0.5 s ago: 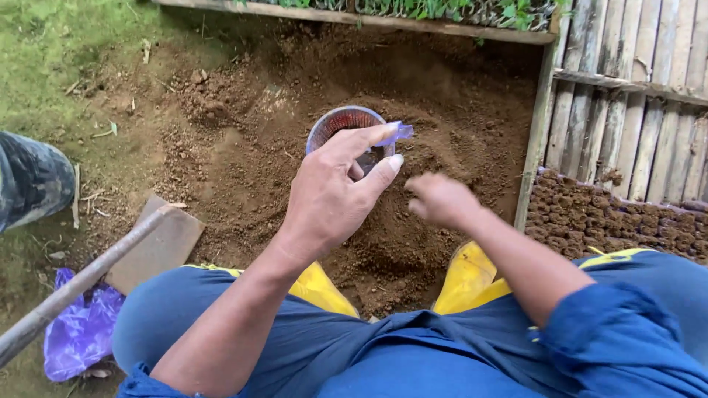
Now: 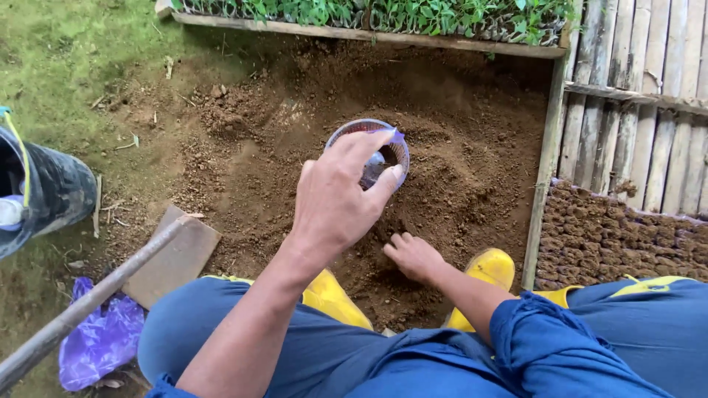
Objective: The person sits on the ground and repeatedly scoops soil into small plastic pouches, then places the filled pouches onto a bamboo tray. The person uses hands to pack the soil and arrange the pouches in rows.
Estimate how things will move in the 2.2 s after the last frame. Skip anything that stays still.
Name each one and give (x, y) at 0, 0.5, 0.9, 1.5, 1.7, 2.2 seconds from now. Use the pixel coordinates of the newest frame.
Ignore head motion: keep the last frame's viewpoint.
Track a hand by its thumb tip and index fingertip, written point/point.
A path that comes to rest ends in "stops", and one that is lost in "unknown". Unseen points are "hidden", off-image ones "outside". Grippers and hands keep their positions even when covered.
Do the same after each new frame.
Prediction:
small purple plastic pouch: (395, 138) (392, 161) (438, 191) (462, 200) (461, 203) (460, 211)
handful of brown soil: hidden (453, 226) (518, 168) (509, 183) stops
left hand: (397, 167)/(393, 132) (407, 191)/(409, 162) (433, 220)/(444, 200) (460, 229)/(463, 212) (468, 227)/(466, 213) (464, 225)/(468, 219)
right hand: (399, 261)/(390, 247) (430, 207)/(426, 223) (528, 121)/(501, 150) (524, 126)/(518, 172) (524, 130)/(518, 176) (530, 144)/(500, 185)

